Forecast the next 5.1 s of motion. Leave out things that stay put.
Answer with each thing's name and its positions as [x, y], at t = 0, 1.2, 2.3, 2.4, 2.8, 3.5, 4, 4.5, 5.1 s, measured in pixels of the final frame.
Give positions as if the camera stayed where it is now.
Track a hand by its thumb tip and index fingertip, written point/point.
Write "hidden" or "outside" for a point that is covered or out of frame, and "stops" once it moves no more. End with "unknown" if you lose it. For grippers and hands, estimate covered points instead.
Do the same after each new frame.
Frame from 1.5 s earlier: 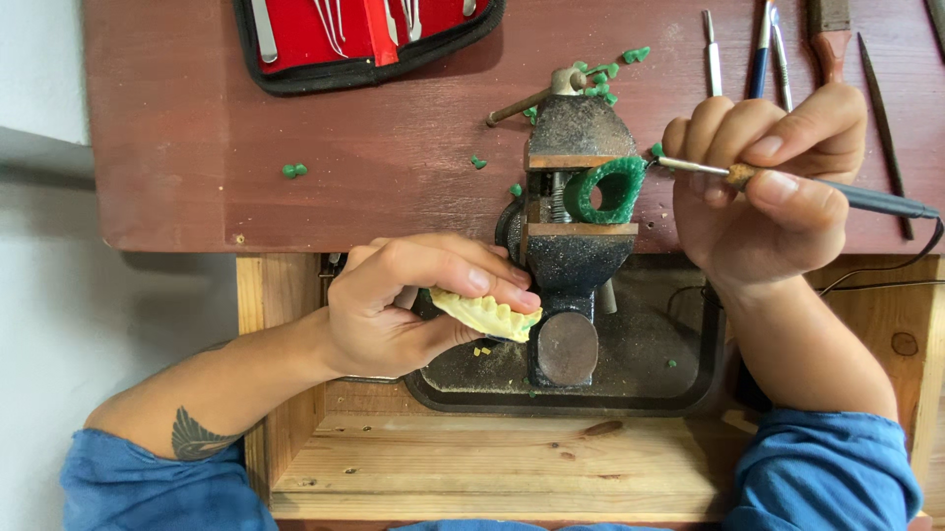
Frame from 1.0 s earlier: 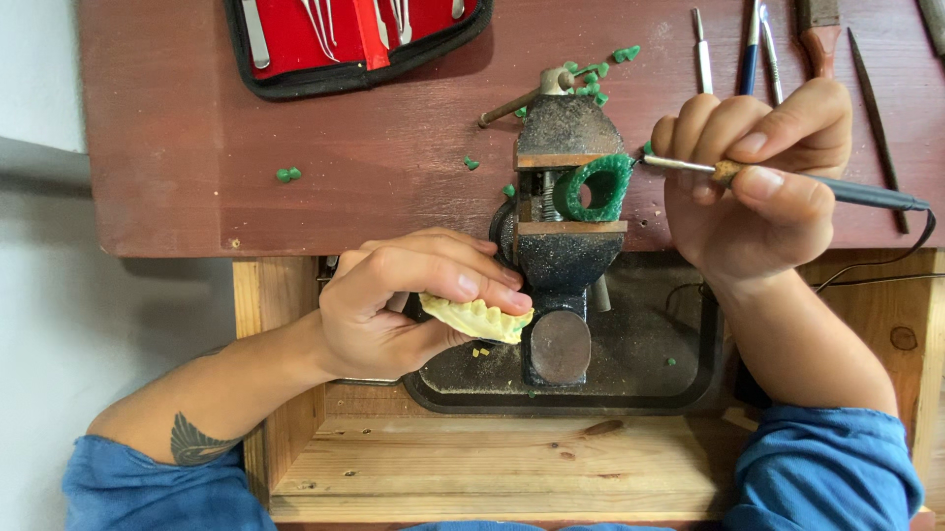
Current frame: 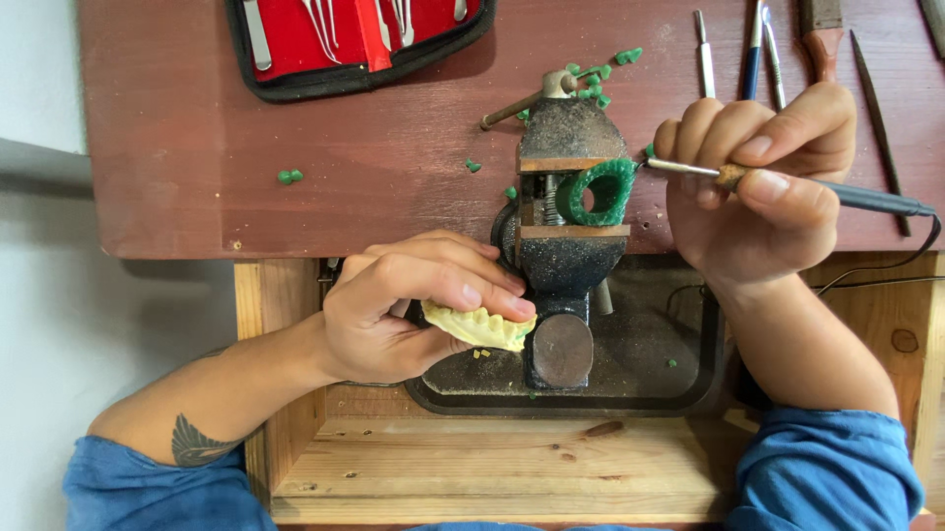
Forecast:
electric wax pen with dark handle: [790, 186] [792, 187] [720, 341] [721, 340] [722, 338] stops
right hand: [755, 184]/[763, 159] [756, 188]/[766, 160] [637, 342]/[645, 324] [635, 341]/[645, 324] [639, 342]/[647, 324] [638, 341]/[647, 324] [640, 339]/[649, 316] stops

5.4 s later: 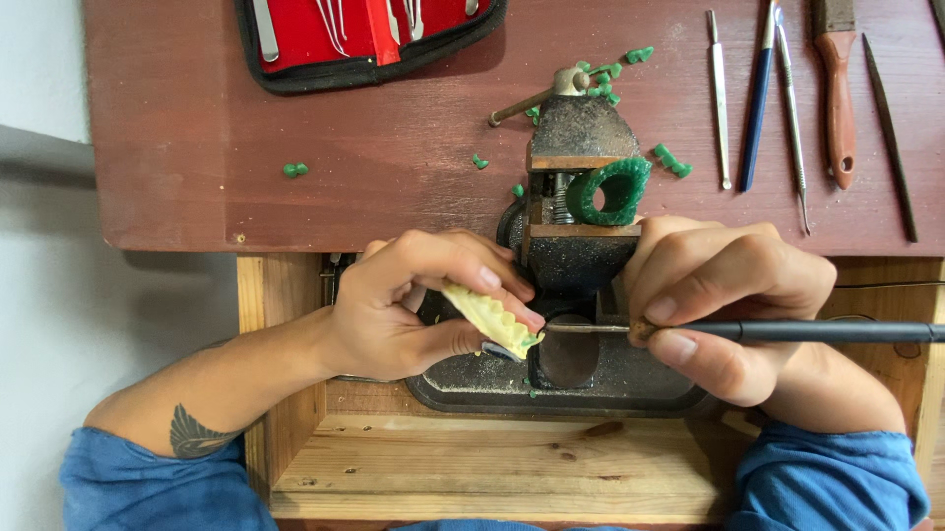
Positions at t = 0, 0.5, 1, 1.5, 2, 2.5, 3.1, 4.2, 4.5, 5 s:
left hand: [496, 345]/[487, 285] [498, 343]/[495, 268] stops

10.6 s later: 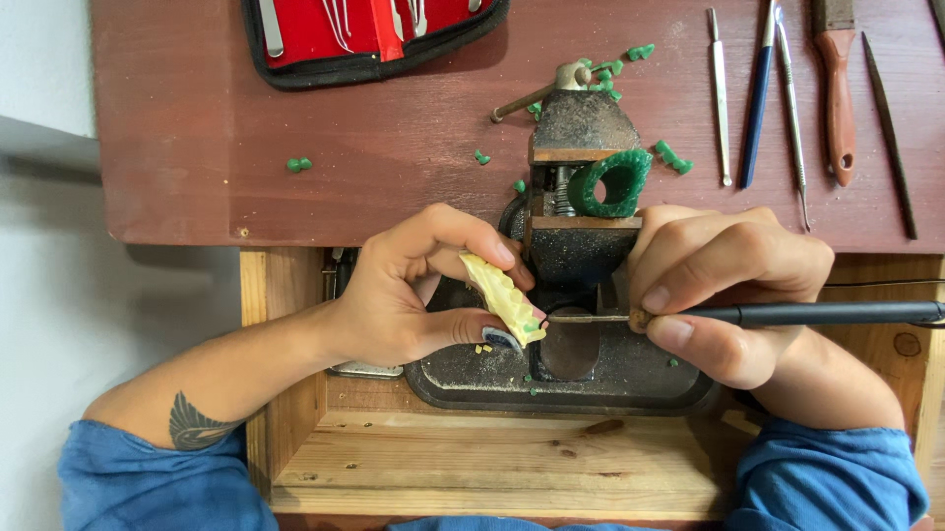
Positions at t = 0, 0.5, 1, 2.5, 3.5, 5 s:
electric wax pen with dark handle: [746, 314] [747, 314] [753, 310] [814, 174] stops
left hand: [502, 336]/[503, 259] [500, 337]/[503, 260] [501, 339]/[504, 257] [488, 318]/[485, 261] [489, 319]/[481, 268] [491, 320]/[479, 267]
right hand: [654, 320]/[661, 303] [657, 317]/[666, 300] [669, 315]/[678, 293] [765, 179]/[780, 146] [769, 171]/[780, 143] [768, 168]/[779, 140]

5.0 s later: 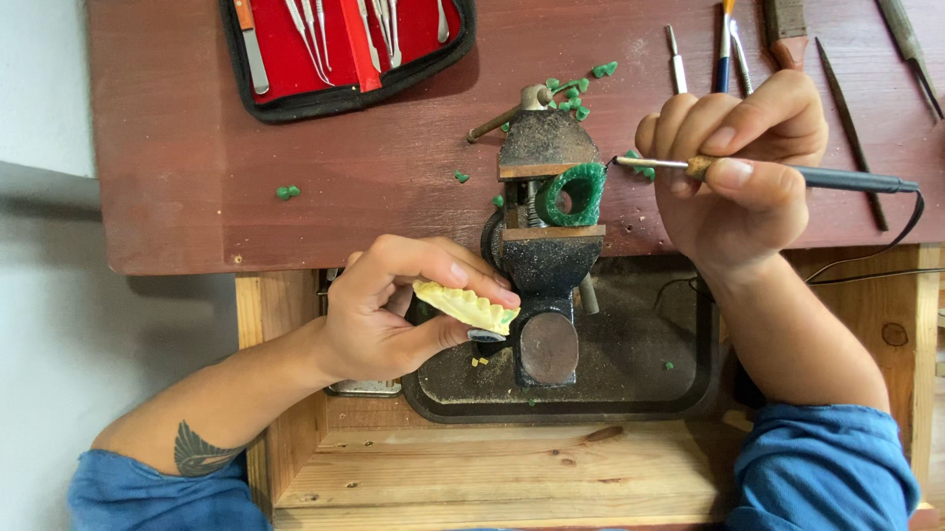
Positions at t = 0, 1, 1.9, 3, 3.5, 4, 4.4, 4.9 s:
yellow dental cast: [467, 307] [458, 328] [464, 336] stops
electric wax pen with dark handle: [765, 173] [775, 195] [691, 344] [687, 346] [688, 343] stops
left hand: [469, 329]/[454, 279] [469, 346]/[438, 310] [446, 356]/[446, 323] [445, 354]/[448, 325] [440, 360]/[448, 325] [443, 355]/[450, 325] stops
right hand: [720, 172]/[728, 146] [728, 203]/[734, 176] [610, 347]/[625, 332] [614, 348]/[627, 333] [612, 341]/[622, 325] [618, 342]/[625, 324] stops

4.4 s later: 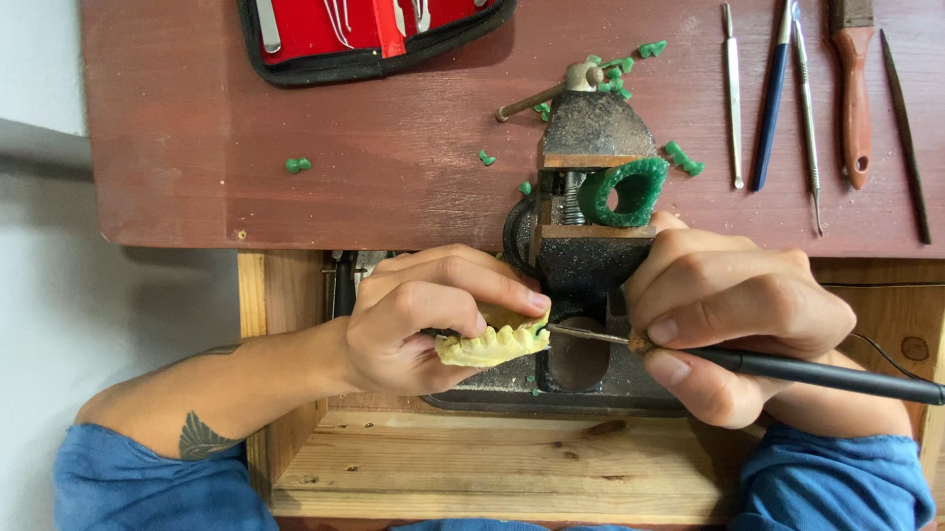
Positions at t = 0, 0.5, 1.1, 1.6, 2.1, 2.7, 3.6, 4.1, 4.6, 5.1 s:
yellow dental cast: [493, 344] [493, 343] [507, 317] [507, 316] [508, 315] [507, 314] [503, 319] [498, 326] [485, 300] [483, 308]
electric wax pen with dark handle: [746, 361] [748, 361] [756, 351] [757, 353] [759, 349] [759, 347] [753, 355] [753, 359] [843, 216] [821, 186]
left hand: [473, 363]/[477, 328] [479, 360]/[476, 328] [496, 344]/[502, 279] [500, 344]/[503, 275] [499, 344]/[503, 275] [498, 343]/[503, 273] [496, 348]/[495, 283] [494, 354]/[482, 291] [484, 329]/[460, 276] [485, 328]/[473, 277]
right hand: [662, 356]/[668, 339] [665, 354]/[673, 337] [681, 355]/[682, 333] [672, 356]/[680, 333] [676, 350]/[683, 330] [677, 351]/[684, 331] [670, 352]/[676, 329] [669, 357]/[678, 337] [800, 217]/[810, 190] [782, 187]/[791, 158]

